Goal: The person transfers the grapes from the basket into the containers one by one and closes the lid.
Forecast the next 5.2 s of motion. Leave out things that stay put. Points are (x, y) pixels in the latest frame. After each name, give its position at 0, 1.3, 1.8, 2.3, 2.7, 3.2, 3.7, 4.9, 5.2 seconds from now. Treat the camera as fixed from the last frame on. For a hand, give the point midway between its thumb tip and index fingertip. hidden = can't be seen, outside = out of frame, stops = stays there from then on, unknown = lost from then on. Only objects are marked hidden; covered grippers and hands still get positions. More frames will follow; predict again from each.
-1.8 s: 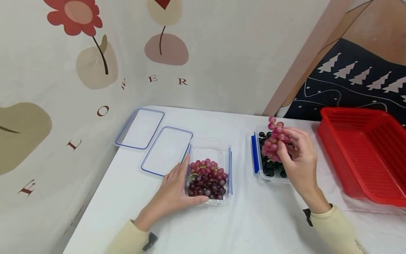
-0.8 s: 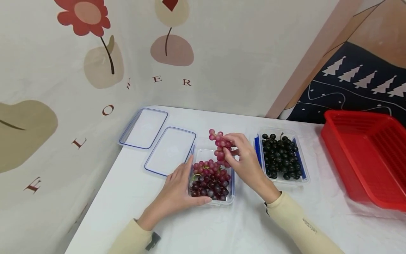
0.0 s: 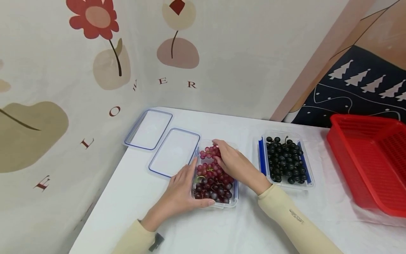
clear lid with blue rim: (174, 153) (174, 153) (174, 153) (174, 153) (174, 153) (176, 154) (173, 162) (164, 159) (167, 157)
left hand: (199, 179) (196, 178) (192, 177) (163, 162) (152, 160) (151, 158) (151, 160) (140, 153) (143, 152)
right hand: (209, 151) (213, 170) (217, 179) unknown

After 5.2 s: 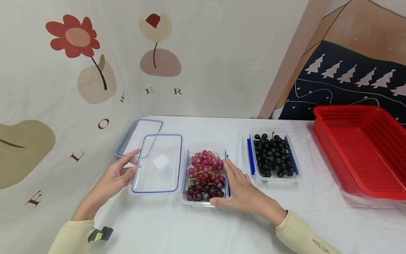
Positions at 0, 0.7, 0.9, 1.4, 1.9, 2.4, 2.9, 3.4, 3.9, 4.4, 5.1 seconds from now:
clear lid with blue rim: (157, 163) (178, 162) (182, 163) (192, 162) (199, 163) (204, 161) (208, 145) (211, 144) (208, 158) (205, 164) (205, 172)
left hand: (133, 161) (153, 158) (158, 159) (167, 158) (175, 158) (179, 155) (178, 152) (178, 150) (177, 150) (183, 160) (182, 169)
right hand: (212, 179) (213, 178) (214, 175) (220, 166) (222, 161) (220, 160) (228, 154) (231, 154) (228, 157) (219, 168) (218, 177)

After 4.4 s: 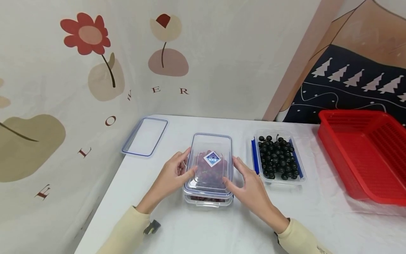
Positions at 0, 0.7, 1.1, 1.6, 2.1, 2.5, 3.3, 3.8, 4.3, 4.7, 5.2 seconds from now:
clear lid with blue rim: (210, 164) (210, 172) stops
left hand: (188, 158) (186, 167) (183, 169) (185, 170) (186, 166) (181, 158) (147, 139) (134, 135) (133, 136) (131, 137) (123, 141)
right hand: (223, 168) (222, 177) (225, 176) (222, 174) stops

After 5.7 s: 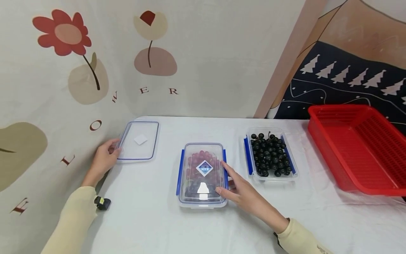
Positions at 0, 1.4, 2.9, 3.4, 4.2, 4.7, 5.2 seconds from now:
clear lid with blue rim: (138, 141) (143, 144) (184, 148) (196, 147) (213, 152) (223, 154) (232, 153)
left hand: (113, 144) (121, 142) (159, 144) (170, 142) (189, 145) (198, 147) (207, 148)
right hand: (214, 175) (213, 175) (220, 168) (223, 159) (230, 149) (238, 149) (249, 147)

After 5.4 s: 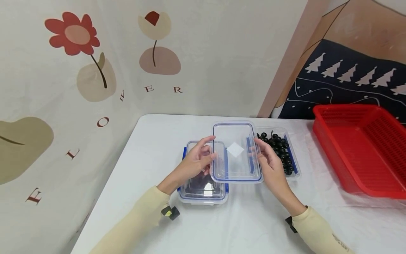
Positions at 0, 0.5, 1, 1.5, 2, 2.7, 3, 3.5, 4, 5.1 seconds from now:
clear lid with blue rim: (235, 152) (243, 151) (249, 151) (257, 151) (262, 150) (271, 150) (274, 150) (276, 148) (280, 140) (290, 144)
left hand: (211, 146) (218, 145) (223, 145) (230, 144) (236, 144) (244, 143) (247, 142) (248, 139) (252, 146) (257, 135)
right hand: (253, 146) (259, 146) (265, 146) (273, 146) (279, 145) (288, 145) (290, 145) (295, 141) (298, 141) (305, 143)

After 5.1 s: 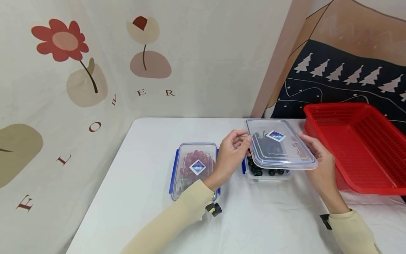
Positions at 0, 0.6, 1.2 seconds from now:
clear lid with blue rim: (279, 144) (271, 147) (267, 152)
left hand: (246, 135) (247, 145) (243, 151)
right hand: (294, 142) (285, 146) (279, 149)

